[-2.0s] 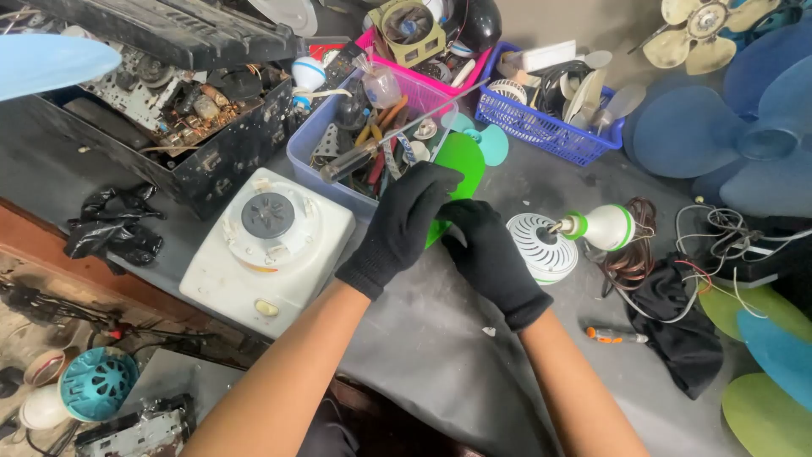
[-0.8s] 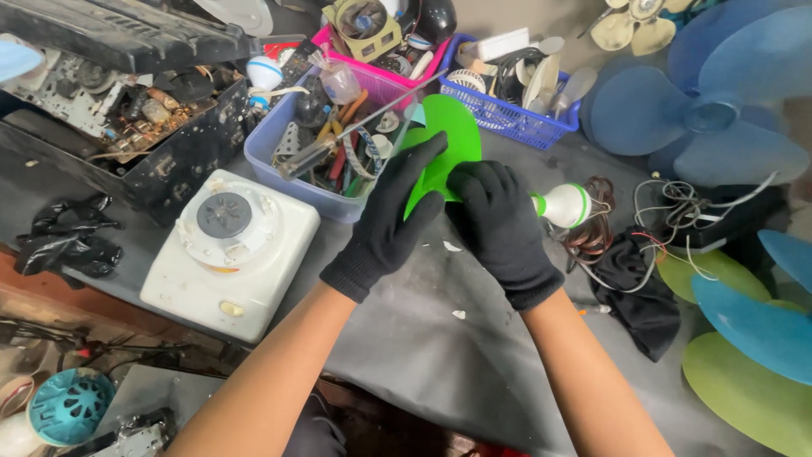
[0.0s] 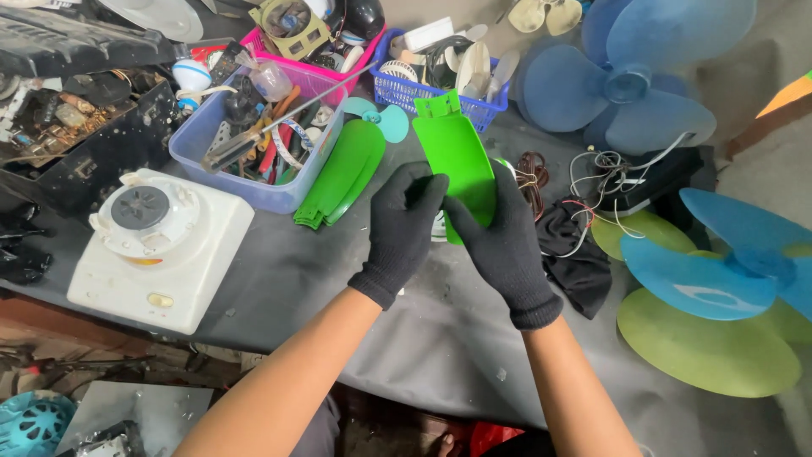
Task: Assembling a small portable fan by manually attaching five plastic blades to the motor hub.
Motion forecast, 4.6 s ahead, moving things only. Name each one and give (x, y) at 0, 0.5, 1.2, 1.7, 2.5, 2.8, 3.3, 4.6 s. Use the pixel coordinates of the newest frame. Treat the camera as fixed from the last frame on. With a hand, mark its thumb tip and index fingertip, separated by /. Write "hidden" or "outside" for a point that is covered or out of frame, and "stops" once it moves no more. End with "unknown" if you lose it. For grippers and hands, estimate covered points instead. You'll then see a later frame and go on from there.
green plastic fan blade: (457, 163) (498, 225) (501, 307) (502, 313) (498, 238) (500, 235) (521, 235) (527, 265)
white and green fan motor hub with stem and canopy: (440, 225) (440, 225) (440, 225) (440, 225) (442, 209) (445, 207) (456, 195) (454, 198)
left hand: (441, 178)/(438, 178) (481, 204)/(471, 186) (476, 233)/(482, 233) (497, 258)/(488, 250) (452, 238)/(429, 180) (463, 228)/(430, 174) (466, 218)/(446, 175) (460, 184)/(448, 169)
right hand: (442, 199)/(474, 165) (479, 253)/(502, 183) (448, 317)/(457, 295) (477, 333)/(496, 303) (477, 256)/(510, 218) (475, 250)/(511, 213) (491, 252)/(499, 226) (507, 292)/(524, 225)

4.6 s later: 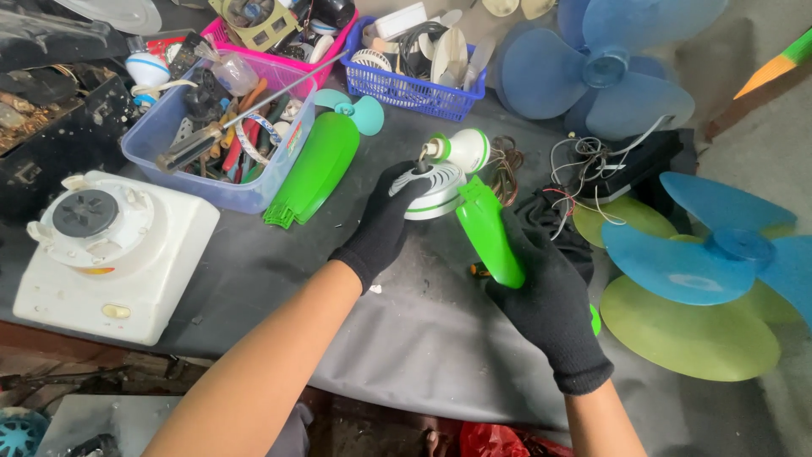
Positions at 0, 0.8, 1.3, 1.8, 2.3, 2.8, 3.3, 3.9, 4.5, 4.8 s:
green plastic fan blade: (505, 258) (505, 283) (494, 293) (481, 298) (473, 312) (474, 321) (470, 325) (457, 330) (447, 336) (458, 331)
white and green fan motor hub with stem and canopy: (429, 190) (430, 192) (431, 193) (431, 196) (430, 194) (440, 198) (445, 200) (432, 195) stops
left hand: (434, 176)/(422, 160) (440, 192)/(413, 154) (447, 188)/(414, 152) (459, 186)/(424, 161) (446, 183)/(417, 156) (459, 188)/(432, 161) (461, 193)/(437, 157) (436, 181)/(421, 158) (435, 194)/(437, 164) (430, 194)/(423, 162)
right hand: (485, 287)/(501, 216) (491, 308)/(494, 235) (479, 308)/(485, 237) (458, 309)/(477, 240) (458, 270)/(469, 287) (477, 263)/(472, 278) (473, 254)/(462, 274) (427, 308)/(422, 278) (423, 285)/(417, 290) (428, 284)/(419, 289)

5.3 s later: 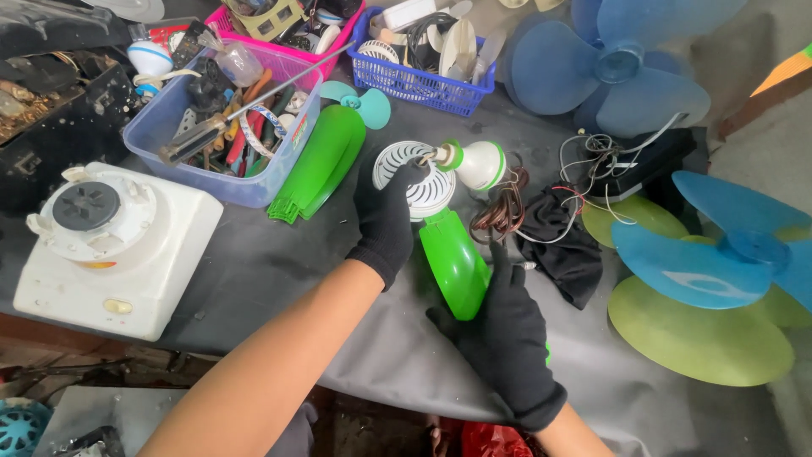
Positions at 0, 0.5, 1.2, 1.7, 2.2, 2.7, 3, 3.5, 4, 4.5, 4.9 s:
green plastic fan blade: (467, 289) (460, 295) (456, 298) (466, 297) (489, 298) (506, 266) (505, 300) (477, 354) (461, 356) (454, 346) (459, 336)
white and green fan motor hub with stem and canopy: (415, 179) (423, 186) (429, 186) (437, 189) (449, 192) (419, 178) (430, 196) (461, 215) (451, 214) (442, 205) (441, 200)
left hand: (416, 169)/(402, 149) (425, 178)/(414, 161) (437, 168)/(413, 147) (436, 174)/(414, 152) (464, 202)/(432, 147) (429, 160)/(405, 140) (436, 194)/(424, 163) (470, 226)/(463, 177) (445, 215)/(452, 172) (438, 204)/(444, 167) (436, 199)/(439, 161)
right hand: (430, 311)/(497, 237) (446, 312)/(482, 248) (457, 253)/(475, 276) (467, 255)/(481, 260) (489, 243)/(497, 269) (539, 270)/(556, 277) (541, 316)/(526, 283) (476, 346)/(452, 311) (441, 314)/(425, 312) (428, 303)/(413, 298) (433, 300)/(416, 296)

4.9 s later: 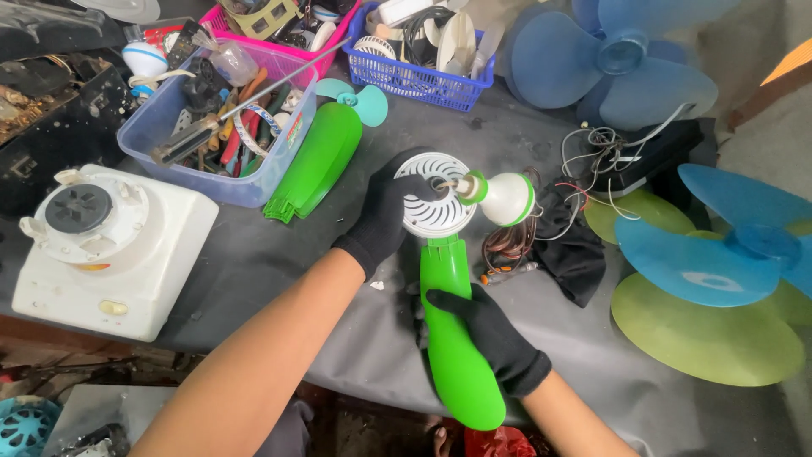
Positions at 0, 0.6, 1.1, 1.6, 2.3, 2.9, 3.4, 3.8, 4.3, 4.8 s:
green plastic fan blade: (453, 333) (450, 290) (446, 290) (463, 291) (474, 287) (492, 271) (536, 264) (578, 223) (530, 87) (525, 102)
white and green fan motor hub with stem and canopy: (435, 194) (401, 186) (396, 191) (422, 180) (425, 174) (419, 174) (427, 190) (435, 202) (430, 213) (434, 209)
left hand: (430, 194)/(433, 155) (401, 180)/(396, 158) (395, 182)/(396, 160) (447, 210)/(411, 136) (461, 201)/(413, 141) (450, 185)/(404, 138) (425, 167)/(409, 167) (428, 171)/(420, 184) (486, 102)/(486, 95) (464, 121)/(467, 126)
right hand: (426, 296)/(410, 292) (427, 306)/(466, 243) (425, 309)/(460, 244) (430, 289)/(443, 243) (453, 300)/(440, 247) (512, 298)/(500, 272) (561, 276)/(597, 257) (636, 213)/(662, 199) (491, 136)/(497, 157) (489, 142)/(491, 155)

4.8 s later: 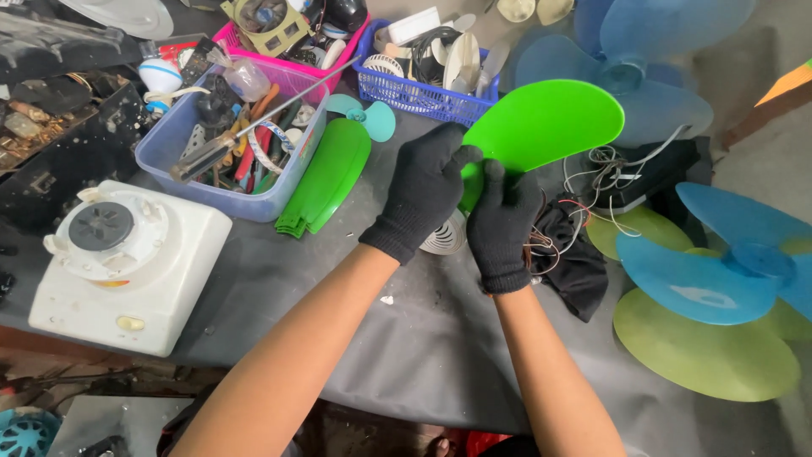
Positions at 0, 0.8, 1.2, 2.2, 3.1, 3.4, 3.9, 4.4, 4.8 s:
green plastic fan blade: (533, 129) (506, 100) (472, 94) (513, 97) (410, 122) (369, 135) (395, 117) (386, 152) (391, 149)
green plastic fan blade: (326, 174) (326, 174) (326, 174) (326, 174) (326, 174) (326, 174) (326, 174) (332, 164) (334, 156)
white and green fan motor hub with stem and canopy: (443, 230) (413, 204) (425, 236) (417, 238) (407, 230) (408, 220) (424, 214) (416, 216) (444, 229)
left hand: (474, 148)/(478, 153) (498, 129)/(481, 25) (467, 120)/(453, 42) (492, 103)/(507, 66) (435, 133)/(437, 122) (411, 141)/(409, 137) (396, 181)/(390, 184) (340, 208)/(331, 178) (329, 201)/(329, 176)
right hand: (496, 165)/(497, 178) (443, 162)/(479, 135) (434, 175)/(468, 146) (423, 226)/(447, 194) (383, 227)/(413, 175) (389, 256)/(419, 167) (407, 247)/(445, 181) (385, 230)/(433, 208) (342, 183)/(352, 169)

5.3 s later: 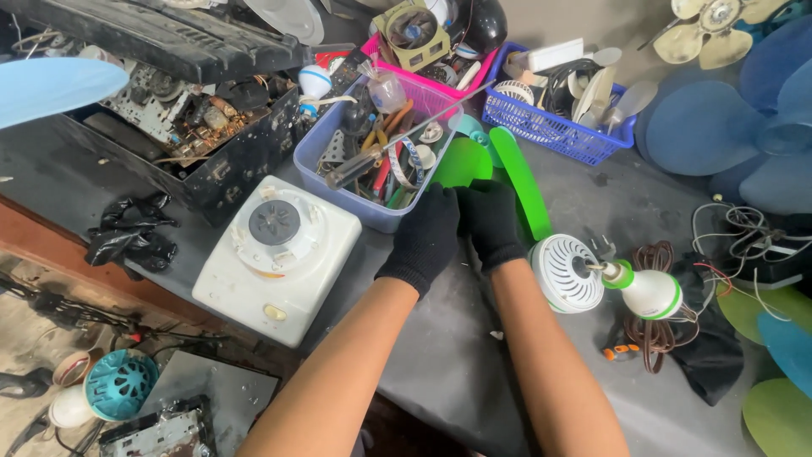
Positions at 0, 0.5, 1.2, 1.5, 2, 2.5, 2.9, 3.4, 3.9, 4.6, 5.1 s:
green plastic fan blade: (523, 182) (523, 182) (523, 182) (534, 176) (542, 180) (546, 166) (597, 158) (577, 175) (582, 188) (583, 211) (626, 204)
green plastic fan blade: (457, 171) (500, 154) (636, 194) (701, 216) (636, 228) (621, 239) (642, 237) (668, 235) (638, 247) (619, 239) outside
white and green fan motor hub with stem and canopy: (566, 273) (566, 273) (559, 284) (571, 273) (571, 268) (576, 262) (580, 262) (583, 268) (591, 262) (576, 260) (594, 276)
left hand: (444, 222)/(446, 202) (483, 210)/(472, 164) (577, 265)/(572, 248) (577, 245)/(573, 233) (600, 319)/(567, 227) (603, 314)/(580, 217) (610, 308)/(590, 220) (618, 315)/(569, 221) (631, 308)/(595, 227) (598, 296)/(599, 219) (581, 309)/(615, 248)
right hand: (456, 195)/(457, 202) (508, 172)/(514, 172) (545, 203)/(582, 204) (632, 241)/(637, 230) (614, 267)/(629, 238) (606, 281)/(630, 242) (612, 278)/(635, 245) (628, 275)/(640, 252) (615, 285)/(639, 249) (600, 290)/(614, 259) (685, 267)/(736, 253)

